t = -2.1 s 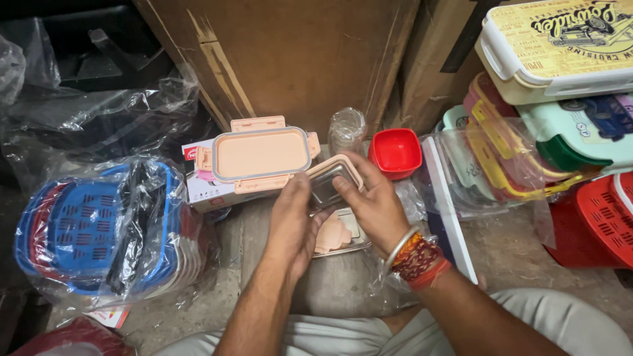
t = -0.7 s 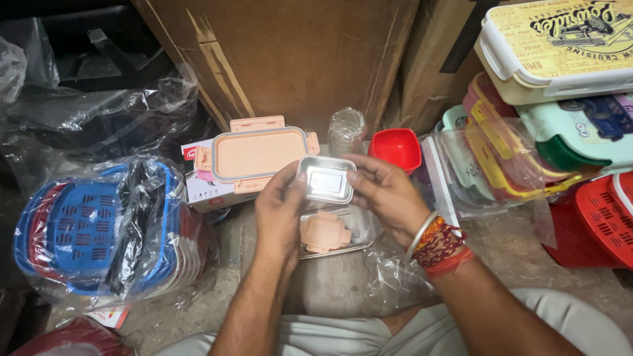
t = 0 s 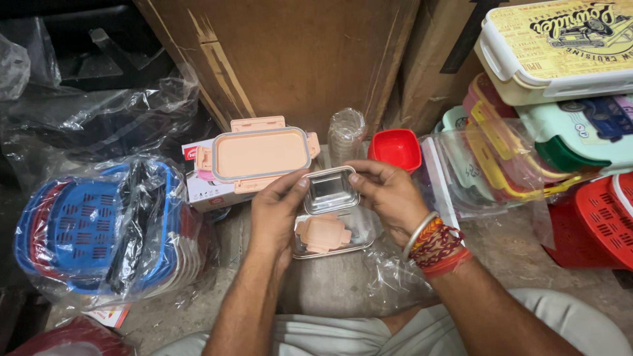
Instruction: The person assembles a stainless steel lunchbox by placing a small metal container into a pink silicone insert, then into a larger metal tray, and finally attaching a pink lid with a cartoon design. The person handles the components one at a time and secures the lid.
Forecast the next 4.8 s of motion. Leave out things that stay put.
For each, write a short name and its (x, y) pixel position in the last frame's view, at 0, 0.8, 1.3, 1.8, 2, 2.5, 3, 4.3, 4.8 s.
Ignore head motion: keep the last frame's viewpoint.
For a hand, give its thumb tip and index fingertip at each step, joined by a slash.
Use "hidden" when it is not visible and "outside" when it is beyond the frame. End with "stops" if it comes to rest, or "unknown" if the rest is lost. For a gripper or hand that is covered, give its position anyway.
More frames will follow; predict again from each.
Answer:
small steel container with pink rim: (330, 190) (341, 185) (330, 174) (325, 171) (329, 176) (326, 174) (325, 164) (329, 177) (328, 175)
left hand: (306, 183)/(310, 174) (329, 202)/(319, 170) (319, 188)/(310, 154) (289, 174)/(301, 162) (295, 176)/(305, 169) (291, 179)/(294, 161) (293, 175)/(296, 164) (302, 181)/(309, 159) (304, 181)/(305, 166)
right hand: (353, 177)/(344, 168) (361, 167)/(356, 159) (361, 167)/(353, 165) (357, 170)/(348, 160) (361, 166)/(352, 158) (360, 171)/(350, 162) (358, 171)/(348, 171) (360, 169)/(345, 157) (356, 168)/(337, 163)

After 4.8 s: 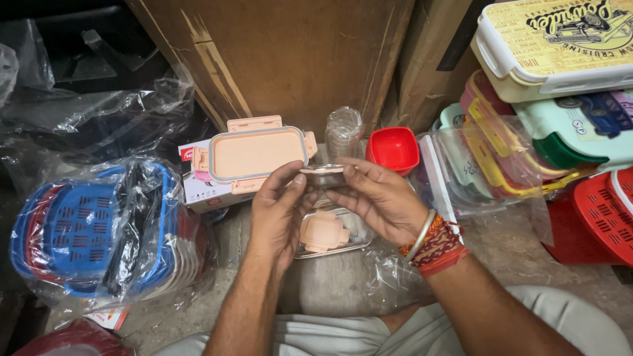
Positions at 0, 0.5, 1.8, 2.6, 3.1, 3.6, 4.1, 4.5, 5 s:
small steel container with pink rim: (324, 175) (326, 171) (326, 172) (315, 175) (292, 167) (290, 168) (276, 163) (297, 164) (310, 178)
small pink clip lid: (322, 231) (322, 231) (322, 231) (322, 231) (322, 231) (313, 232) (350, 184) (340, 175) (329, 177)
left hand: (301, 181)/(301, 166) (305, 178)/(309, 164) (302, 180)/(301, 162) (294, 176)/(293, 149) (274, 170)/(277, 151) (279, 175)/(269, 148) (267, 173)/(247, 143) (304, 180)/(292, 152) (309, 184)/(295, 151)
right hand: (352, 167)/(333, 162) (362, 158)/(337, 164) (356, 164)/(343, 160) (348, 172)/(329, 162) (325, 245)/(324, 220) (333, 242)/(320, 234) (377, 165)/(365, 152) (364, 165)/(359, 157) (336, 205)/(330, 172)

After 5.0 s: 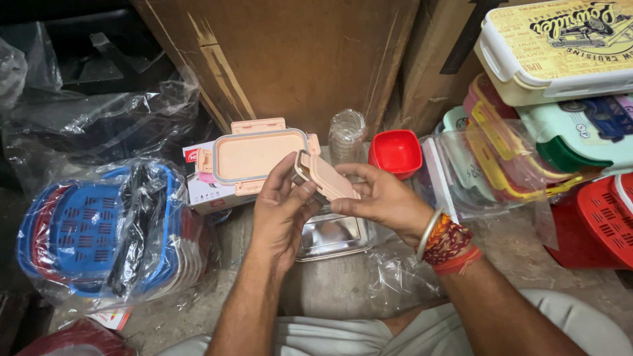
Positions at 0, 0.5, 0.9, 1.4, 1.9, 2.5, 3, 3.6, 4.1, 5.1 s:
small steel container with pink rim: (312, 181) (315, 181) (317, 184) (317, 184) (324, 185) (330, 175) (332, 177) (332, 177) (334, 181) (329, 177)
small pink clip lid: (329, 179) (325, 174) (322, 173) (324, 176) (323, 172) (331, 165) (332, 166) (331, 171) (334, 175) (329, 171)
left hand: (311, 186)/(297, 154) (314, 188)/(302, 157) (314, 187)/(302, 162) (304, 182)/(298, 170) (317, 187)/(292, 156) (317, 188)/(302, 165) (319, 190)/(304, 167) (333, 196)/(316, 167) (339, 201)/(327, 167) (325, 184)/(306, 160)
right hand: (337, 207)/(331, 175) (336, 199)/(331, 165) (340, 193)/(329, 170) (329, 214)/(323, 167) (335, 208)/(337, 175) (338, 192)/(348, 141) (341, 195)/(358, 141) (347, 173)/(349, 147) (347, 175)/(345, 153) (335, 188)/(333, 166)

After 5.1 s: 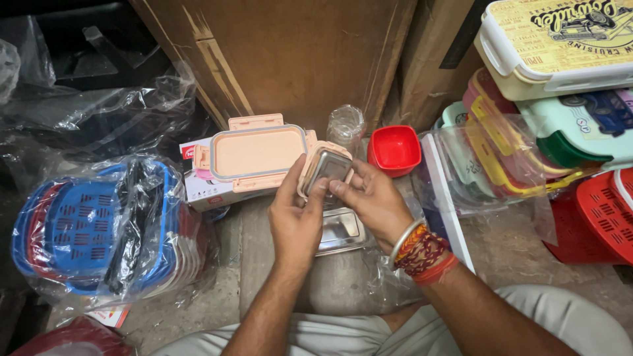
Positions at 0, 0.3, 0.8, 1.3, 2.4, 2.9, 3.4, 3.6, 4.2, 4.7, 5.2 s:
small steel container with pink rim: (327, 173) (330, 173) (329, 176) (316, 188) hidden (351, 163) hidden hidden hidden hidden hidden
small pink clip lid: (326, 168) (332, 168) (332, 170) (312, 179) (331, 182) (360, 158) (368, 152) (367, 160) (343, 182) (325, 186) (312, 167)
small translucent plastic bag: hidden hidden hidden (362, 184) (322, 225) (323, 189) (290, 173) (291, 173) (301, 173) (305, 154) (310, 153)
left hand: (324, 181)/(304, 156) (325, 183)/(315, 176) (331, 190)/(310, 163) (300, 179)/(306, 169) (309, 192)/(306, 158) (283, 177)/(329, 181) (262, 174)/(261, 162) (263, 175)/(259, 162) (245, 172)/(276, 161) (301, 180)/(282, 161) (312, 181)/(305, 161)
right hand: (333, 185)/(332, 162) (337, 175)/(341, 150) (340, 177)/(337, 154) (366, 187)/(364, 165) (347, 182)/(332, 193) (378, 159)/(346, 146) (377, 155)/(364, 135) (372, 160)/(365, 148) (351, 178)/(346, 174) (331, 204)/(347, 160) (332, 196)/(331, 177)

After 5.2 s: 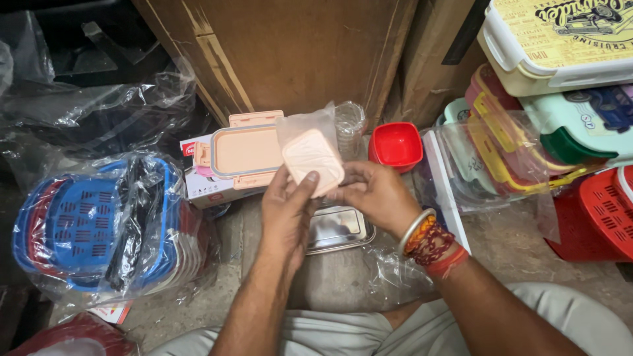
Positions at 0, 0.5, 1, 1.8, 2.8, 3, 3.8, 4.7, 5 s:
small steel container with pink rim: hidden (330, 177) (347, 181) (374, 168) hidden hidden hidden hidden hidden
small pink clip lid: (313, 162) (332, 164) (347, 175) (377, 167) (359, 209) (363, 215) stops
small translucent plastic bag: (311, 148) (330, 174) (348, 182) (374, 169) (358, 214) (362, 218) stops
large steel lunchbox tray: (338, 228) (338, 228) (338, 228) (330, 224) (310, 179) (303, 171) (325, 188) (329, 156) (329, 146)
left hand: (313, 177)/(305, 157) (323, 181)/(328, 178) (340, 197)/(344, 208) (321, 245)/(319, 237) (270, 164)/(292, 168) (258, 158)/(286, 158) (294, 162)/(311, 184) (280, 163)/(282, 151) (294, 172)/(295, 162)
right hand: (333, 191)/(332, 172) (348, 182)/(356, 181) (346, 207)/(347, 148) (378, 183)/(398, 166) (375, 226)/(367, 207) (363, 174)/(363, 164) (354, 149)/(355, 130) (392, 129)/(392, 110) (327, 192)/(331, 145)

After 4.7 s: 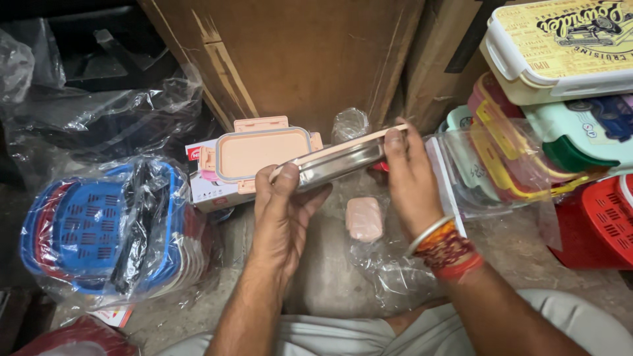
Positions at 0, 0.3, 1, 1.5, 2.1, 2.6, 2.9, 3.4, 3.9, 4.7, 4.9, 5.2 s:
large steel lunchbox tray: (338, 161) (331, 153) (326, 153) (331, 163) (325, 173) (320, 188) (321, 181) (303, 184) (319, 181) (322, 185) (337, 179) (318, 182)
left hand: (287, 167)/(288, 156) (300, 177)/(300, 166) (286, 182)/(302, 163) (267, 178)/(291, 160) (281, 171)/(308, 170) (279, 171)/(299, 179) (284, 177)/(299, 176) (245, 175)/(262, 157) (269, 170)/(287, 194) (268, 171)/(290, 180) (273, 175)/(294, 184) (262, 168)/(278, 182)
right hand: (396, 136)/(396, 116) (332, 197)/(337, 150) (335, 197)/(319, 159) (368, 169)/(376, 124) (318, 221)/(300, 188) (321, 191)/(341, 156) (307, 232)/(296, 195) (328, 200)/(347, 156) (350, 194)/(356, 144) (342, 192)/(334, 166) (308, 233)/(292, 203) (336, 192)/(359, 148)

